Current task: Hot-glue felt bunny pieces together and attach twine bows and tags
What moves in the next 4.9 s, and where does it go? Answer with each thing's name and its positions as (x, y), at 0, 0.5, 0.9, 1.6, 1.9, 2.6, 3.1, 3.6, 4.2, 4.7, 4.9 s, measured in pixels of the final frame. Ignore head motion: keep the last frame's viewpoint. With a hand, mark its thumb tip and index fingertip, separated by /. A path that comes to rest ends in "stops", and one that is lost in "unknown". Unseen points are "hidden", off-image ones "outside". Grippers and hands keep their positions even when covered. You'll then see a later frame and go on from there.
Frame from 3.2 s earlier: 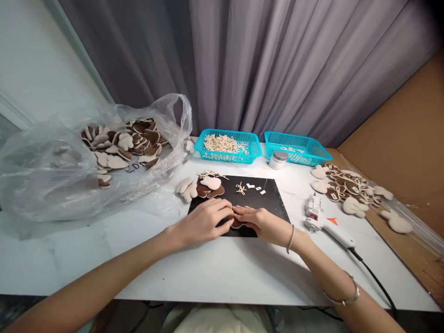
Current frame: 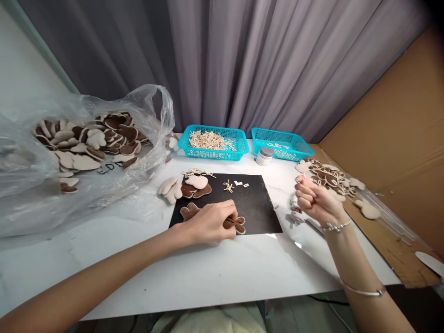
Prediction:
brown felt bunny piece: (234, 224) (271, 255) (241, 226) (249, 215) (267, 220) (267, 227) (267, 212) (272, 216) (270, 220) (263, 210) (265, 211)
thin white thread: hidden hidden hidden (273, 200) (269, 195) (268, 192) (272, 192) (270, 186) (269, 187) stops
left hand: (230, 227)/(232, 225) (264, 259)/(271, 254) (236, 231)/(242, 229) (247, 219)/(249, 220) (264, 225)/(266, 227) (267, 233)/(272, 235) (274, 220)/(275, 217) (272, 222)/(277, 220) (267, 226)/(274, 227) (267, 216)/(267, 211) (265, 220)/(270, 212)
right hand: (297, 180)/(302, 182) (282, 190)/(284, 195) (284, 175)/(287, 180) (283, 253)/(288, 267) (282, 264)/(286, 268) (294, 236)/(280, 243) (297, 229)/(285, 238) (298, 241)/(282, 249) (287, 213)/(280, 221) (275, 225)/(268, 230) (278, 204)/(272, 215)

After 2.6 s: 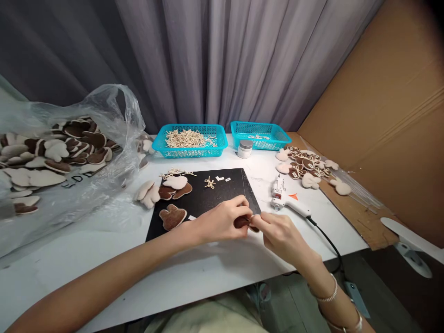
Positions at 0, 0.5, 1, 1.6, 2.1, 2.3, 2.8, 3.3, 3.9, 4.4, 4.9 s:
brown felt bunny piece: (245, 221) (242, 207) (245, 210) (244, 214) (238, 205) (240, 206) (238, 199) (236, 198) (237, 208) stops
left hand: (245, 227)/(250, 228) (249, 214)/(250, 210) (245, 216)/(250, 213) (241, 221)/(247, 220) (241, 211)/(242, 206) (240, 214)/(245, 206) (238, 196)/(239, 196) (239, 194)/(230, 194) (244, 204)/(245, 202) (243, 209)/(245, 201) (242, 213)/(239, 201)
right hand: (270, 226)/(258, 234) (269, 218)/(259, 229) (271, 230)/(256, 240) (261, 204)/(254, 214) (249, 218)/(245, 224) (253, 197)/(247, 208) (246, 209)/(244, 219) (243, 203)/(240, 206) (254, 200)/(244, 209) (253, 200)/(243, 207) (240, 200)/(251, 210)

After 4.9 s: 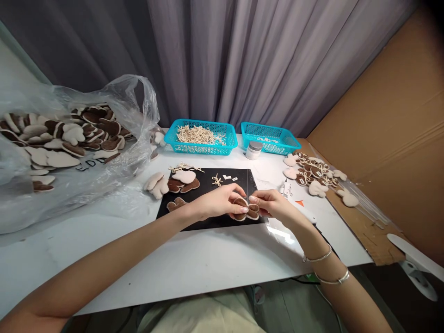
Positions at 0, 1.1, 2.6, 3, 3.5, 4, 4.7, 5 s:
brown felt bunny piece: (243, 210) (247, 196) (243, 207) (243, 210) (240, 206) (233, 194) (235, 177) (237, 176)
left hand: (250, 211)/(246, 200) (251, 193)/(243, 196) (248, 203)/(248, 210) (249, 209)/(250, 213) (246, 206)/(244, 209) (238, 191)/(234, 196) (238, 172)/(242, 172) (241, 171)/(246, 171)
right hand: (248, 199)/(257, 210) (257, 205)/(252, 206) (259, 201)/(255, 213) (256, 201)/(254, 213) (251, 186)/(245, 189) (242, 184)/(243, 192) (243, 181)/(237, 186) (247, 179)/(240, 178)

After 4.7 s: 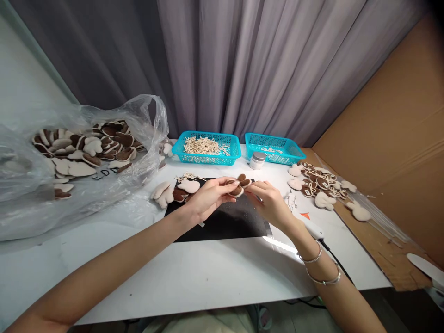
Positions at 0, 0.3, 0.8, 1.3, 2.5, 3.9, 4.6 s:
brown felt bunny piece: (239, 187) (241, 187) (237, 195) (238, 194) (231, 210) stops
brown felt bunny piece: (177, 215) (177, 215) (177, 215) (177, 215) hidden (231, 236) (235, 237)
left hand: (241, 183)/(245, 182) (243, 183)/(249, 183) (245, 187)/(245, 192) (244, 189)/(242, 191) (205, 212)/(208, 213) (225, 239)/(237, 230) (234, 241)/(236, 238)
right hand: (247, 192)/(241, 196) (250, 190)/(243, 189) (248, 195)/(242, 196) (226, 163)/(224, 171) (268, 131)/(272, 146) (251, 245)/(239, 244) (246, 247)/(239, 255)

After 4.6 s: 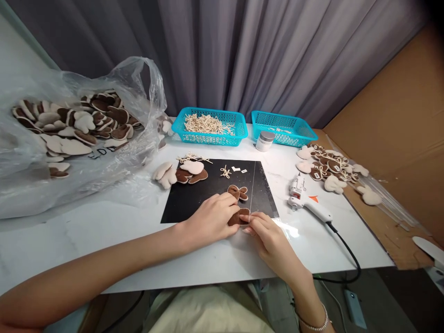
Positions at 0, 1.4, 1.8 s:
brown felt bunny piece: (239, 217) (263, 208) (262, 215)
thin white thread: (253, 190) (262, 178) (261, 177)
left hand: (238, 221)/(240, 218) (259, 214)/(262, 214) (258, 219)/(262, 219)
right hand: (251, 227)/(243, 235) (272, 239)/(274, 251) (286, 225)/(277, 234)

